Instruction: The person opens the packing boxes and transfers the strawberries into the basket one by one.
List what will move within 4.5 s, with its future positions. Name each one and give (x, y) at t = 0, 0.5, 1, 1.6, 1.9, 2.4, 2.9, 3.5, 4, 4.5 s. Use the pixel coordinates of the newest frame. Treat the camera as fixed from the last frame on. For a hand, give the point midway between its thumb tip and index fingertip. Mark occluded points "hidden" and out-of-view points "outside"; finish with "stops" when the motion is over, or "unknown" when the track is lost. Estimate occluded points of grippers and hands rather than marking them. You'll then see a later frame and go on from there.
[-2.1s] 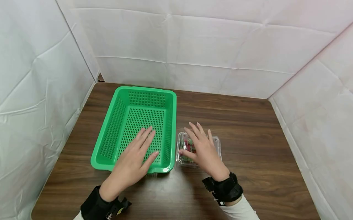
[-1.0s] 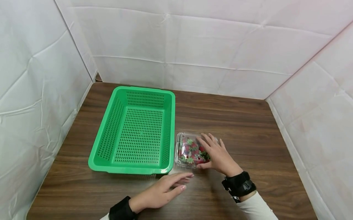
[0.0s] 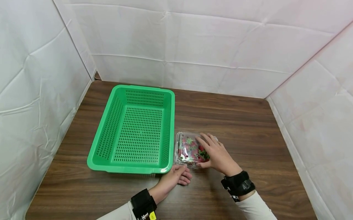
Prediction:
right hand: (197, 149) (198, 149) (198, 149) (197, 149) (197, 148) (198, 146) (198, 148) (219, 129) (221, 128) (216, 133)

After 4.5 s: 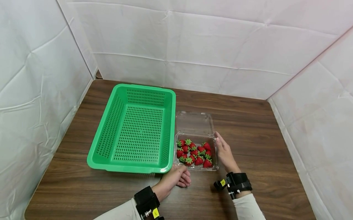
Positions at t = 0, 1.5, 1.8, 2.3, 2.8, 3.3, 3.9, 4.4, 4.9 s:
red strawberry: (201, 149) (201, 149) (201, 149) (201, 149) (201, 149) (197, 148) (197, 148) (195, 140) (183, 124)
left hand: (191, 170) (125, 123) (106, 124) (104, 130) stops
right hand: (216, 133) (214, 135) (215, 133) (204, 134) (194, 145) (192, 145) (192, 144) (195, 140) (185, 124)

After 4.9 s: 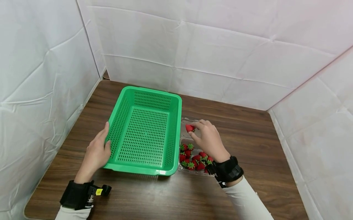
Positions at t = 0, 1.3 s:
red strawberry: (190, 128) (137, 123)
right hand: (191, 128) (141, 125)

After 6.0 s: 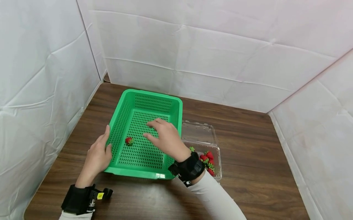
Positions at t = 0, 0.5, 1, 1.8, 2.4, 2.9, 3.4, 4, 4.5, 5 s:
right hand: (148, 129) (185, 139) (197, 148) (187, 157) (185, 158) stops

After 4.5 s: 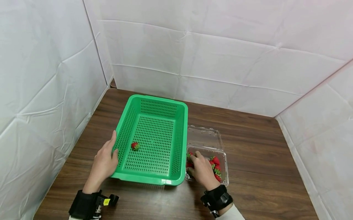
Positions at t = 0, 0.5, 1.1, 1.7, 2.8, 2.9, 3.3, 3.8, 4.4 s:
red strawberry: (190, 164) (190, 164) (193, 162) (194, 158) (191, 149) (190, 149) (186, 146) (179, 143) (168, 141)
right hand: (189, 163) (188, 163) (190, 160) (193, 158) (189, 148) (188, 147) (185, 145) (178, 143) (168, 141)

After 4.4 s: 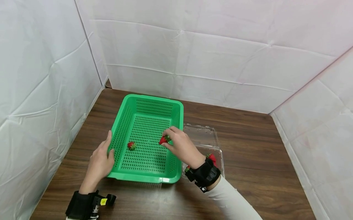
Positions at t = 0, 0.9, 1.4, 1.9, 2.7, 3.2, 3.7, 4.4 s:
red strawberry: (164, 140) (151, 137) (145, 137) (143, 139) (139, 146) (138, 149) stops
right hand: (164, 140) (152, 136) (147, 137) (145, 140) (141, 145) stops

